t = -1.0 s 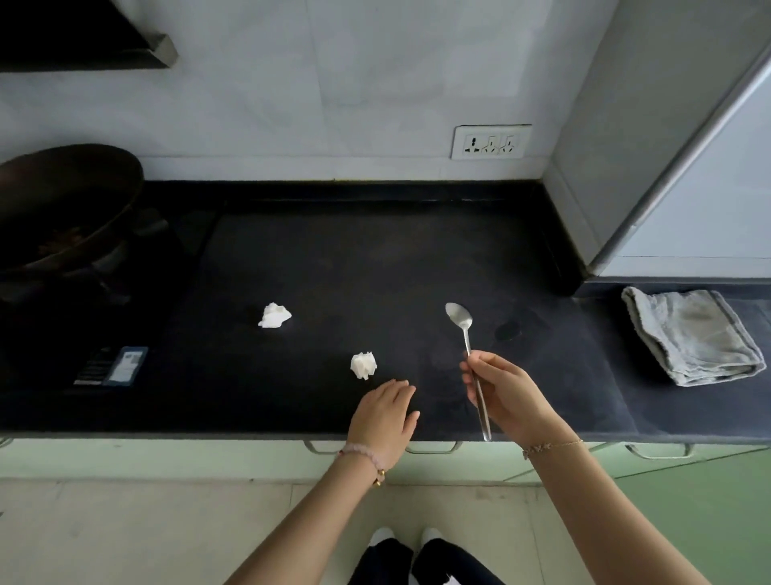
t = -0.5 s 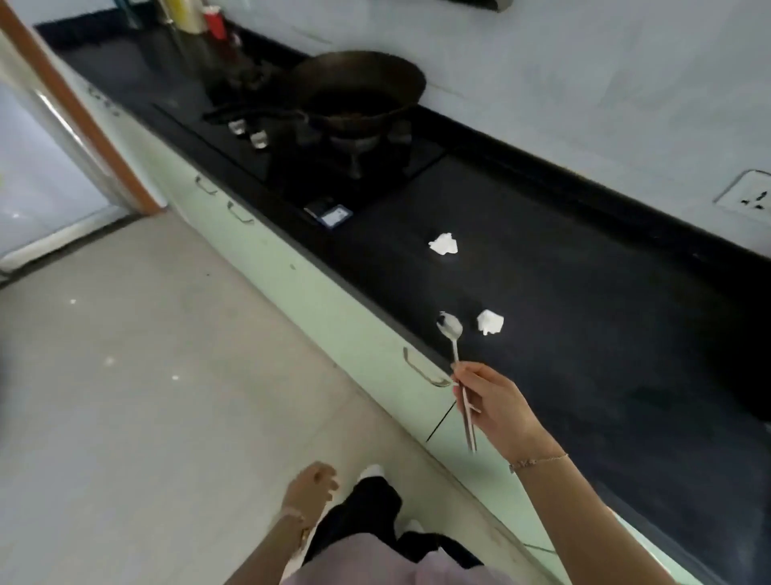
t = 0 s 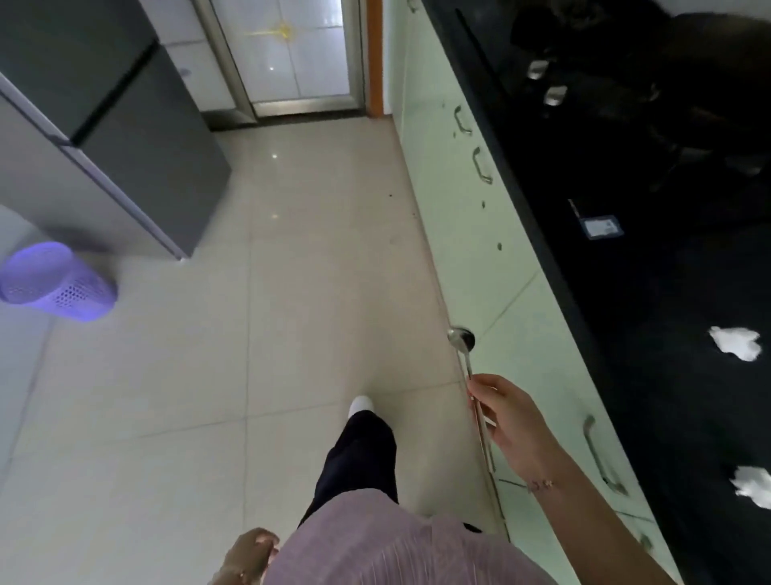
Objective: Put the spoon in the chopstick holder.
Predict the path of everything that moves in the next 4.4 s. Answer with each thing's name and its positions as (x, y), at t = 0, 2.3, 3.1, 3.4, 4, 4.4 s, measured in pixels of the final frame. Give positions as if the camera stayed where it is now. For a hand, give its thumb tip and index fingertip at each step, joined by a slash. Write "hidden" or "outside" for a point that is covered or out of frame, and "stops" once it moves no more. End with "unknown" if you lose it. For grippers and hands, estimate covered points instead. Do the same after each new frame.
long metal spoon: (475, 393) outside outside outside outside outside
left hand: (274, 539)/(284, 549) outside outside outside outside outside
right hand: (467, 384)/(463, 384) outside outside outside outside outside

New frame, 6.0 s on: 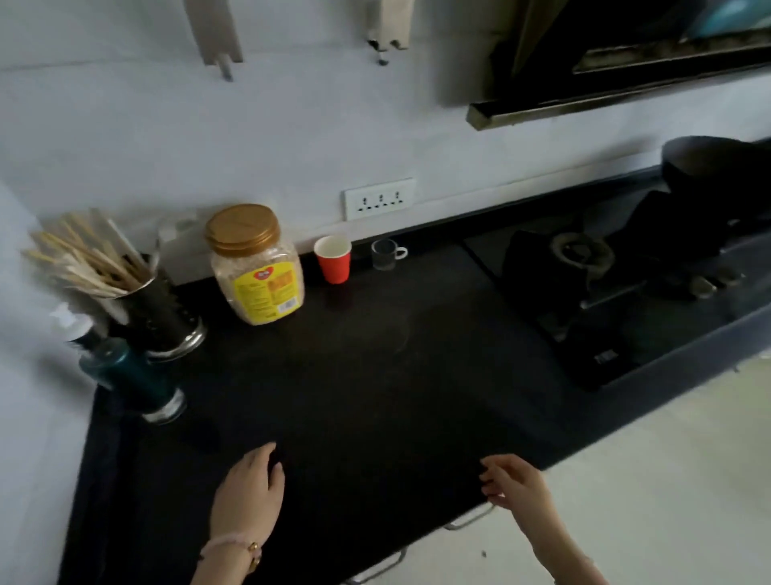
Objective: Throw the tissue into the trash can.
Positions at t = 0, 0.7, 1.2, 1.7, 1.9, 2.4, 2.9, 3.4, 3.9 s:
left hand: (282, 459)/(276, 436) outside outside outside outside outside outside outside outside
right hand: (495, 475)/(479, 473) outside outside outside outside outside outside outside outside

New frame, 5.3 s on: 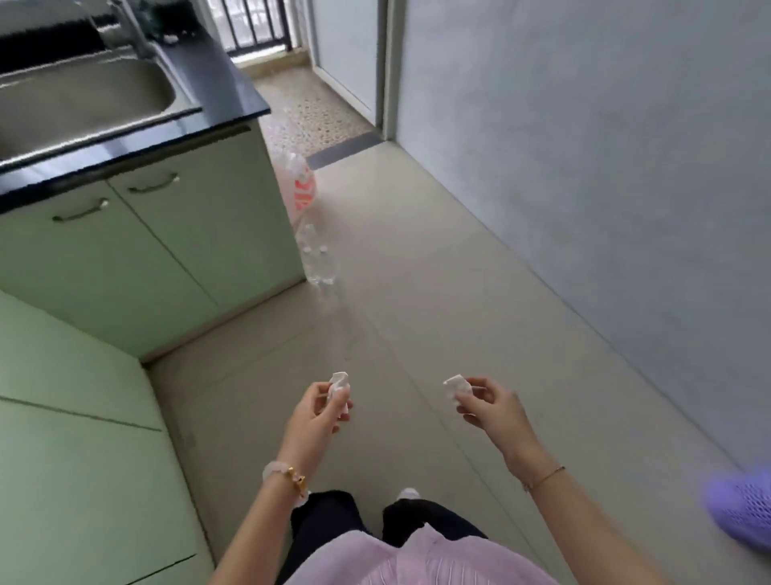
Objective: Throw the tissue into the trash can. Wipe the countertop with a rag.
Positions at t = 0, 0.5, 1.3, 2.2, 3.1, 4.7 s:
crumpled white tissue: (339, 386) (595, 326) outside outside hidden hidden
crumpled white tissue: (457, 387) (717, 425) outside outside hidden hidden
left hand: (350, 388)/(350, 394) (607, 332)/(592, 340) outside outside outside (591, 578)/(595, 564)
right hand: (454, 394)/(455, 385) (713, 423)/(716, 422) outside outside outside (455, 395)/(462, 403)

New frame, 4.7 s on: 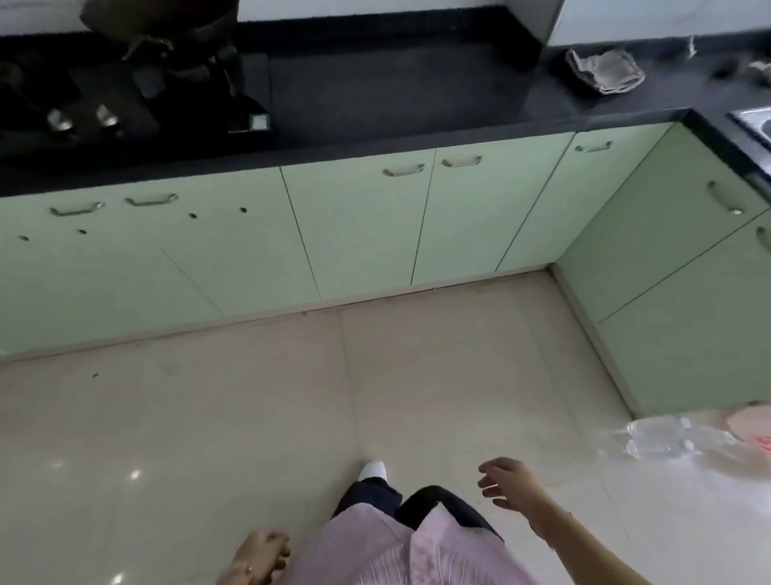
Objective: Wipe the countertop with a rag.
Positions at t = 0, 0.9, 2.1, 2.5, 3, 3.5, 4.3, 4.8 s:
folded gray rag: (606, 70) (606, 70) (600, 75) (602, 68) (560, 62) (543, 76) (519, 71) (520, 68)
left hand: (286, 534)/(292, 546) (518, 188)/(529, 186) (546, 97)/(539, 106) (541, 97)/(543, 87) (484, 97)/(469, 87) (463, 101)/(442, 89) (463, 107)/(442, 90) (462, 110)/(442, 91)
right hand: (489, 475)/(479, 478) (610, 280)/(603, 276) (594, 103)/(590, 89) (597, 83)/(594, 84) (562, 64)/(562, 76) (524, 70)/(523, 80) (505, 72)/(501, 75) (512, 64)/(506, 77)

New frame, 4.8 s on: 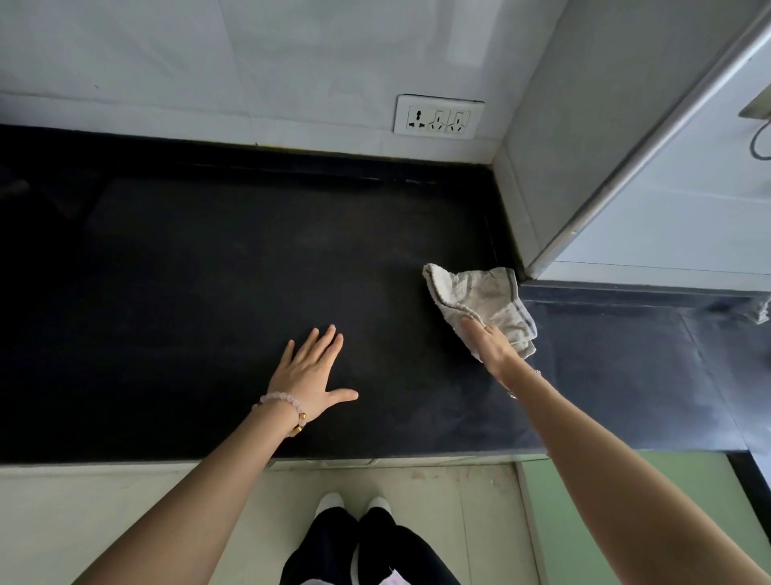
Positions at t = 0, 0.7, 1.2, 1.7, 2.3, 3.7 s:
folded gray rag: (482, 309) (471, 310) (484, 318) (476, 327) (462, 329) (484, 350)
right hand: (463, 317)/(457, 318) (437, 320)/(437, 305) (453, 333)/(453, 314) (452, 351)/(444, 327) (448, 362)/(435, 339) (437, 364)/(444, 339)

